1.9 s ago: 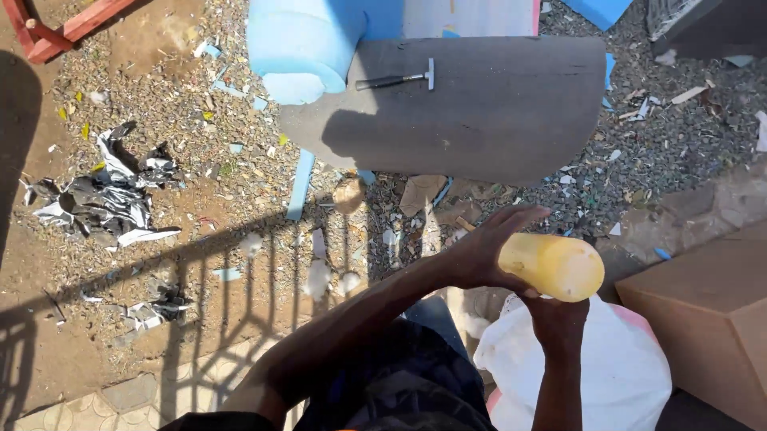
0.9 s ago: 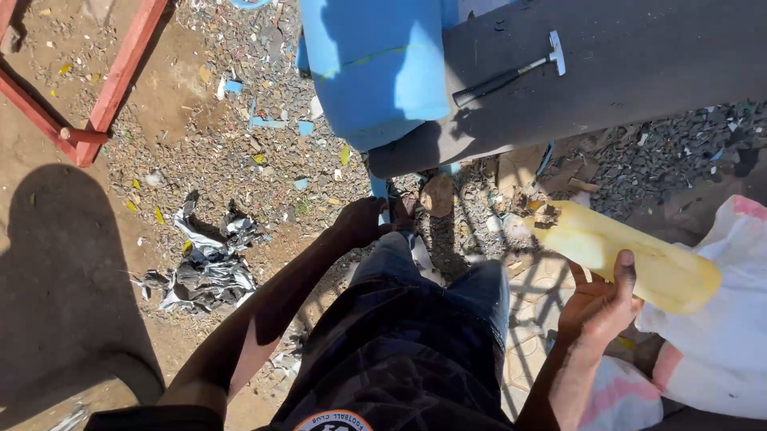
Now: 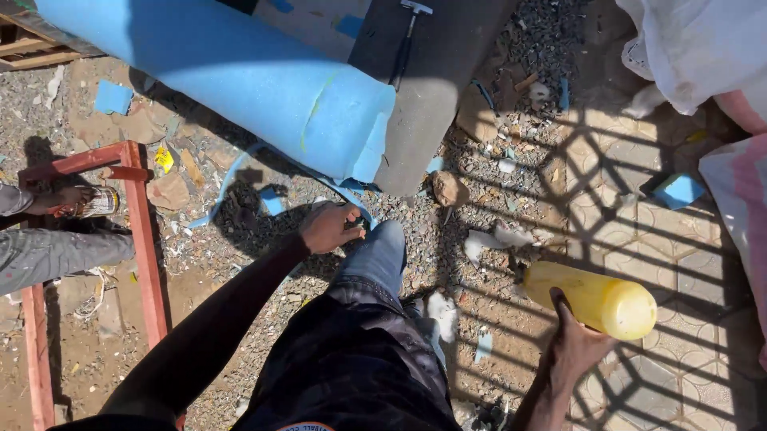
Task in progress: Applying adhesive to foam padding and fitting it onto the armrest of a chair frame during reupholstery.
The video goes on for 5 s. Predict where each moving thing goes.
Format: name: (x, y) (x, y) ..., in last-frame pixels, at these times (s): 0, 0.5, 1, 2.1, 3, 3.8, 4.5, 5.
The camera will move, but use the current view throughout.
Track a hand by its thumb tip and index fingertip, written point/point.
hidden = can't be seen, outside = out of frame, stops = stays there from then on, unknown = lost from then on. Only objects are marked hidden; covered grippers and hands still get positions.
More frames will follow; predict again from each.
yellow plastic glue bottle: (590, 299) (486, 274) (436, 155) (366, 245) (329, 210) (317, 212) (329, 246) (310, 225)
left hand: (363, 232)/(359, 217) (359, 102)/(354, 67) (363, 91)/(369, 71) (371, 264)/(382, 238) (325, 247)/(315, 213) (315, 241)/(307, 205) (318, 264)/(333, 231) (291, 238)/(332, 216)
right hand: (559, 288)/(621, 305) (476, 286)/(477, 267) (430, 149)/(450, 174) (374, 266)/(350, 254) (348, 235)/(362, 235) (432, 291)/(442, 281) (339, 234)/(352, 229) (424, 281)/(431, 276)

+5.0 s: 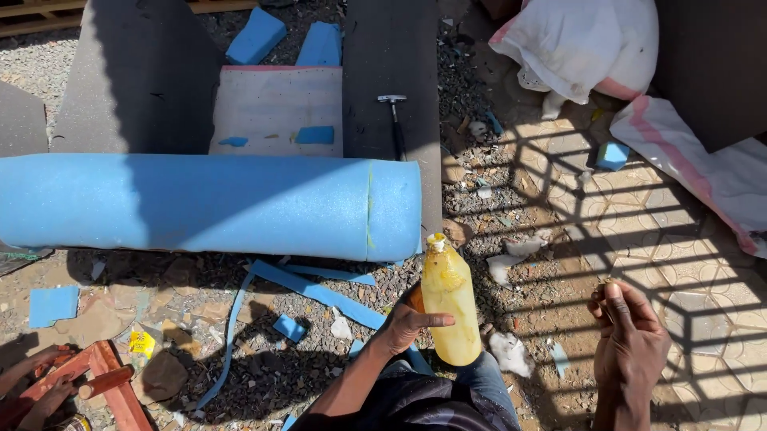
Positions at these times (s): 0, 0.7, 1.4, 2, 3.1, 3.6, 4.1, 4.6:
yellow plastic glue bottle: (449, 302) (432, 293) (486, 271) (577, 261) (486, 217) (484, 228) (487, 231) (487, 251)
left hand: (448, 321)/(457, 285) (435, 316)/(429, 265) (448, 254)/(489, 258) (426, 249)/(421, 246) (397, 166)/(392, 155) stops
right hand: (610, 290)/(610, 283) (588, 283)/(609, 263) (464, 309)/(505, 283) (548, 272)/(618, 252) (496, 212)/(507, 213) (492, 223)/(494, 224) (493, 226)/(514, 226) (495, 245)/(515, 247)

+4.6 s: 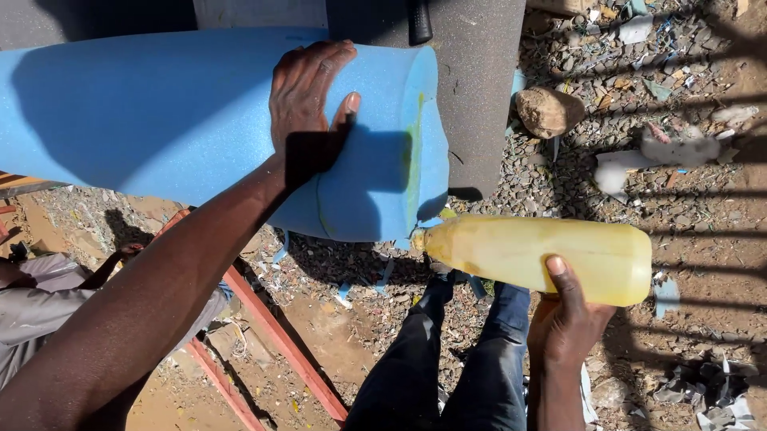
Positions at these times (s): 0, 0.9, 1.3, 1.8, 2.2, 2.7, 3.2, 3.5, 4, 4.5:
yellow plastic glue bottle: (539, 255) (532, 257) (531, 268) (564, 192) (565, 178) (558, 131) (572, 70) (573, 116) (579, 46) (579, 54)
right hand: (554, 262)/(610, 248) (548, 262)/(568, 245) (544, 275)/(585, 274) (577, 201)/(603, 221) (580, 183)/(611, 203) (582, 134)/(607, 151) (609, 67)/(596, 59) (613, 110)/(602, 108) (612, 28)/(627, 59) (587, 41)/(673, 53)

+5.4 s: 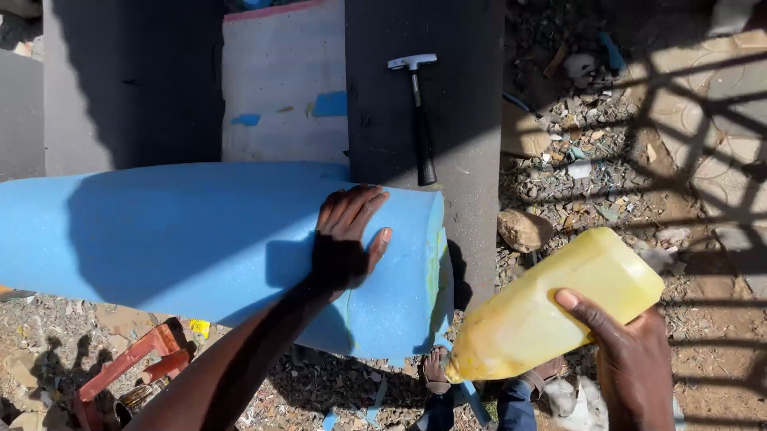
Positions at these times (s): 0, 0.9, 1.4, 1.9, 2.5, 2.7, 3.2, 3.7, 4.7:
yellow plastic glue bottle: (555, 306) (552, 187) (568, 199) (590, 227) (553, 286) (585, 266) (548, 346) (543, 265) (536, 207)
right hand: (562, 300)/(565, 293) (555, 160)/(612, 196) (587, 192)/(629, 190) (575, 229)/(650, 218) (535, 292)/(580, 274) (585, 271)/(639, 295) (540, 350)/(605, 342) (555, 270)/(585, 276) (561, 208)/(557, 209)

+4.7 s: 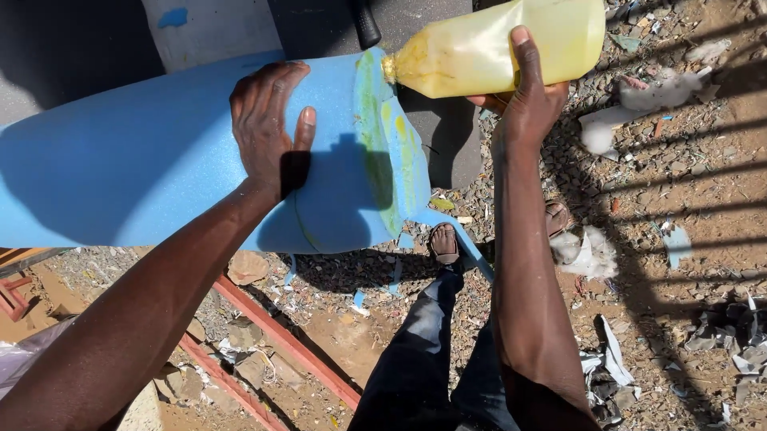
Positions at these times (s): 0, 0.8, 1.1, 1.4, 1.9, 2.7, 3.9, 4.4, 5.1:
yellow plastic glue bottle: (499, 48) (498, 58) (504, 127) (522, 178) (521, 193) (525, 215) (500, 242) (501, 37) (480, 9)
right hand: (521, 39)/(532, 45) (517, 49)/(527, 44) (515, 122)/(559, 122) (532, 171)/(552, 159) (534, 185)/(559, 188) (530, 209)/(541, 201) (507, 254)/(535, 249) (511, 31)/(593, 54) outside

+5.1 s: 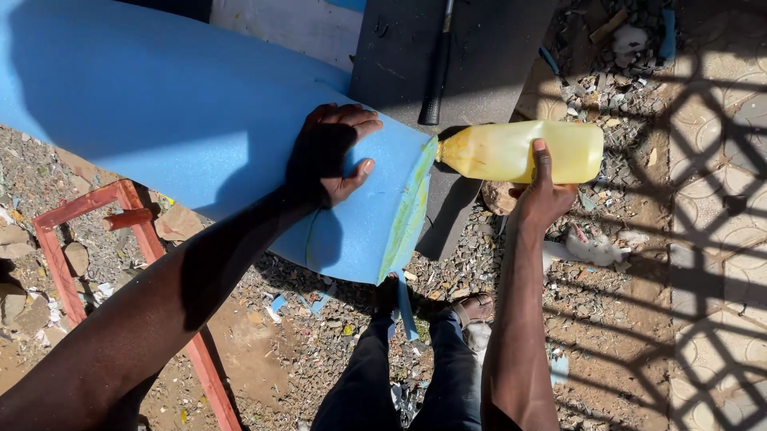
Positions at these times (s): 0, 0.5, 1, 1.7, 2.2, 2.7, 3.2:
yellow plastic glue bottle: (523, 152) (515, 214) (460, 297) (490, 278) (586, 306) outside outside
left hand: (371, 162)/(381, 125) (371, 162)/(375, 122) (370, 162)/(378, 123) (364, 164)/(372, 127) (362, 163)/(371, 123) (371, 168)/(376, 126) (371, 192)/(381, 136)
right hand: (539, 134)/(555, 160) (529, 210)/(524, 220) (472, 284)/(492, 291) (516, 282)/(521, 283) (634, 313)/(595, 293) outside outside

